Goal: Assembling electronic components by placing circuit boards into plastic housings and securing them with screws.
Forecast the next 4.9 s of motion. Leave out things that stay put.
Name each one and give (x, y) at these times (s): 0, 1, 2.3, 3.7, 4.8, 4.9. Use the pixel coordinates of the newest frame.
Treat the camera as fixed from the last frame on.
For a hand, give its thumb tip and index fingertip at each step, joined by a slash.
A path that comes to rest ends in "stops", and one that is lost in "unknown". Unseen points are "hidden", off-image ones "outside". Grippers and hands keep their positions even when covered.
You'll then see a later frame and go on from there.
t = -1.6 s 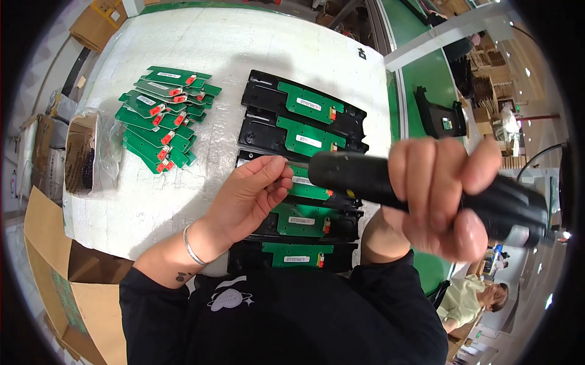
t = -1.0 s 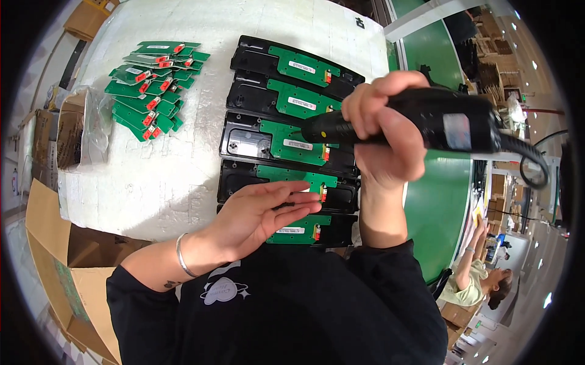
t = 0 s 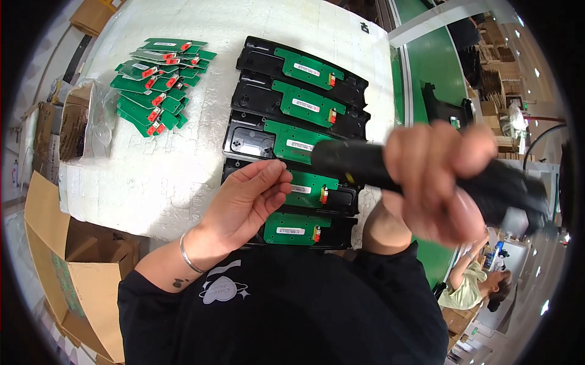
black electric screwdriver: (430, 178) (380, 91) (366, 92) (413, 215) (406, 184) (422, 222)
left hand: (269, 166)/(282, 165) (290, 191)/(301, 187) (268, 168)/(292, 164) (273, 163)/(298, 172) (273, 182)/(285, 177) (274, 179)/(287, 176)
right hand: (448, 199)/(461, 154) (353, 85)/(355, 69) (340, 91)/(338, 65) (437, 260)/(463, 213) (412, 206)/(426, 156) (452, 271)/(479, 228)

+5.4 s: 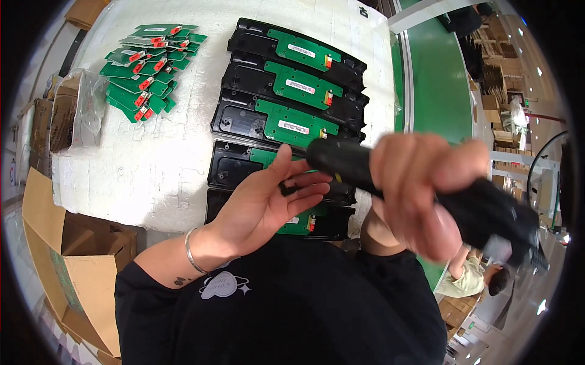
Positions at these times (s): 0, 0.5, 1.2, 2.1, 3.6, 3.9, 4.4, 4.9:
black electric screwdriver: (425, 189) (394, 131) (439, 184) (412, 115) (419, 105) (409, 95) (420, 98) (449, 220)
handful of small black screws: (288, 190) (275, 196) hidden (301, 194) (301, 188) (299, 193) hidden hidden
left hand: (283, 152)/(312, 164) (275, 169)/(296, 177) (283, 163)/(294, 161) (307, 177)/(323, 173) (304, 158)/(324, 166) (305, 169)/(317, 181) (298, 160)/(310, 159) (304, 157)/(323, 168)
right hand: (431, 217)/(451, 170) (377, 126)/(376, 96) (453, 217)/(472, 183) (393, 102)/(398, 82) (401, 93)/(403, 73) (388, 82)/(388, 65) (404, 91)/(401, 68) (462, 266)/(489, 231)

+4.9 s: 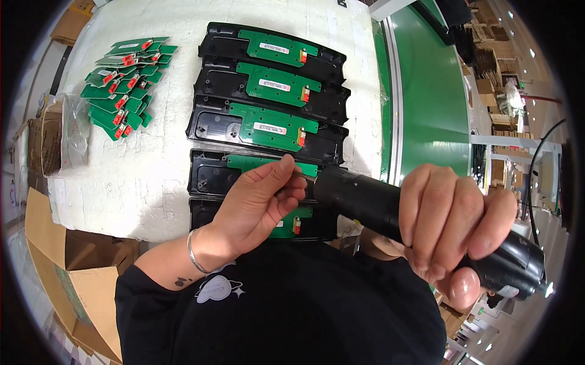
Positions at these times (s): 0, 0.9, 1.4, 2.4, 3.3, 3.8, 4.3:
black electric screwdriver: (430, 226) (389, 137) (433, 229) (413, 109) (429, 254) (411, 188) (405, 186)
handful of small black screws: hidden (266, 192) (266, 191) (268, 188) (277, 208) (281, 217) (274, 211)
left hand: (278, 160)/(300, 170) (286, 185)/(297, 184) (282, 167)/(299, 169) (294, 183)/(305, 185) (292, 183)/(310, 187) (283, 195)/(301, 203) (282, 185)/(303, 189)
right hand: (446, 280)/(479, 238) (354, 132)/(358, 106) (450, 293)/(481, 253) (393, 99)/(393, 83) (438, 316)/(469, 285) (406, 186)/(408, 156) (385, 181)/(391, 159)

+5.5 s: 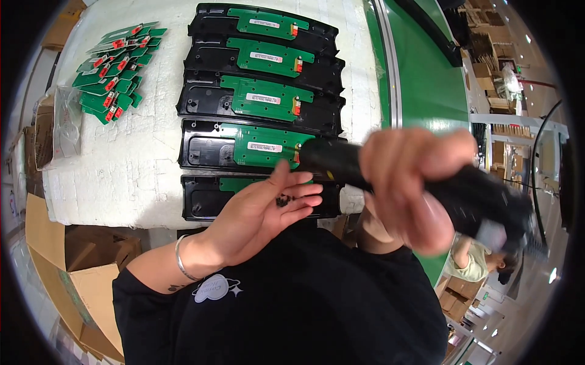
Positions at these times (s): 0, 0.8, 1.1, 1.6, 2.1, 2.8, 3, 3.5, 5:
black electric screwdriver: (419, 184) (385, 142) (423, 202) (419, 196) (387, 110) (431, 216) (425, 238) (393, 174) (402, 254)
handful of small black screws: (284, 200) (255, 193) (265, 192) (282, 190) (274, 198) (270, 206) (269, 209) (266, 215) hidden
left hand: (288, 170)/(310, 174) (279, 187)/(289, 186) (272, 169)/(286, 168) (281, 162)/(305, 165) (280, 181)/(299, 179) (272, 170)/(287, 167) (271, 171)/(289, 172) (287, 208)/(304, 201) (260, 187)/(279, 191)
right hand: (422, 217)/(438, 167) (344, 136)/(347, 102) (447, 257)/(478, 210) (437, 244)/(459, 188) (369, 105)/(363, 76) (458, 280)/(492, 238) (443, 311)/(482, 274) (387, 178)/(384, 133) (432, 320)/(465, 284)

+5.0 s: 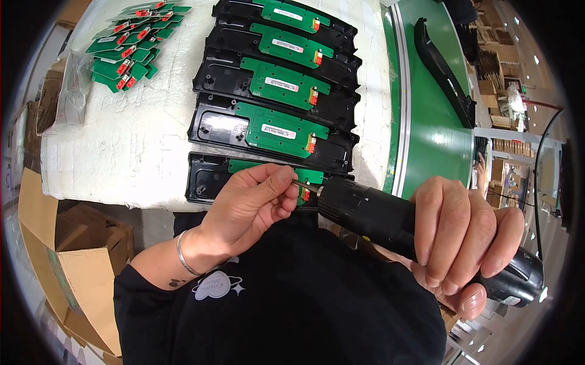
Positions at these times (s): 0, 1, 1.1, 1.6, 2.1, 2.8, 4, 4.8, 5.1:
black electric screwdriver: (430, 235) (388, 153) (422, 178) (418, 219) (367, 129) (424, 197) (386, 97) (397, 108) (440, 195)
handful of small black screws: hidden (242, 185) (243, 186) (250, 191) (256, 195) hidden (269, 184) (253, 176) (256, 177)
left hand: (276, 169)/(295, 175) (267, 178)/(278, 170) (267, 173)/(279, 164) (263, 161)/(292, 162) (267, 187)/(288, 191) (256, 166)/(273, 162) (280, 168)/(303, 163) (276, 167)/(292, 163) (271, 152)/(281, 156)
right hand: (461, 302)/(490, 263) (348, 158)/(361, 117) (426, 212)/(450, 160) (443, 306)/(487, 246) (328, 132)/(326, 82) (465, 290)/(508, 225) (382, 94)/(369, 52) (392, 121)/(396, 76) (482, 273)/(514, 219)

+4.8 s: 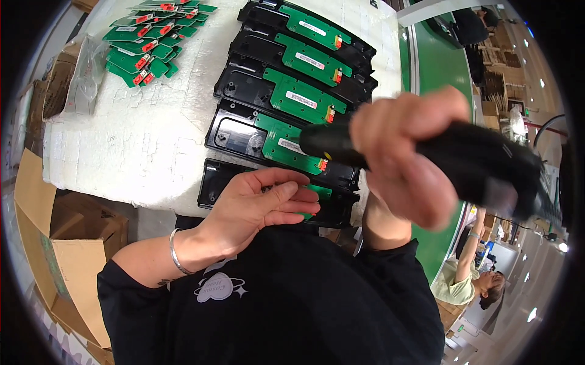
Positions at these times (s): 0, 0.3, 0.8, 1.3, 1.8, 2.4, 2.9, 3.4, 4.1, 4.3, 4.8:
black electric screwdriver: (422, 155) (445, 228) (440, 230) (416, 130) (400, 104) (443, 219) (438, 225) (433, 223) (368, 95) (360, 87) (358, 85)
handful of small black screws: (268, 189) (271, 190) (275, 192) (280, 194) (267, 192) hidden hidden hidden (255, 202) (254, 203) (249, 200)
left hand: (292, 183)/(305, 179) (289, 168)/(297, 172) (290, 166)/(303, 171) (296, 180)/(315, 179) (296, 191)/(304, 189) (269, 163)/(283, 158) (272, 165)/(287, 161) (266, 153)/(278, 169) (277, 199)/(298, 190) (280, 196)/(292, 201) (272, 196)/(286, 194)
right hand: (417, 167)/(425, 126) (472, 293)/(502, 252) (476, 291)/(499, 258) (413, 123)/(407, 82) (361, 95)/(365, 69) (483, 297)/(517, 249) (480, 311)/(513, 265) (480, 310)/(515, 263) (358, 88)/(342, 41) (338, 79)/(325, 41) (292, 85)/(309, 56)

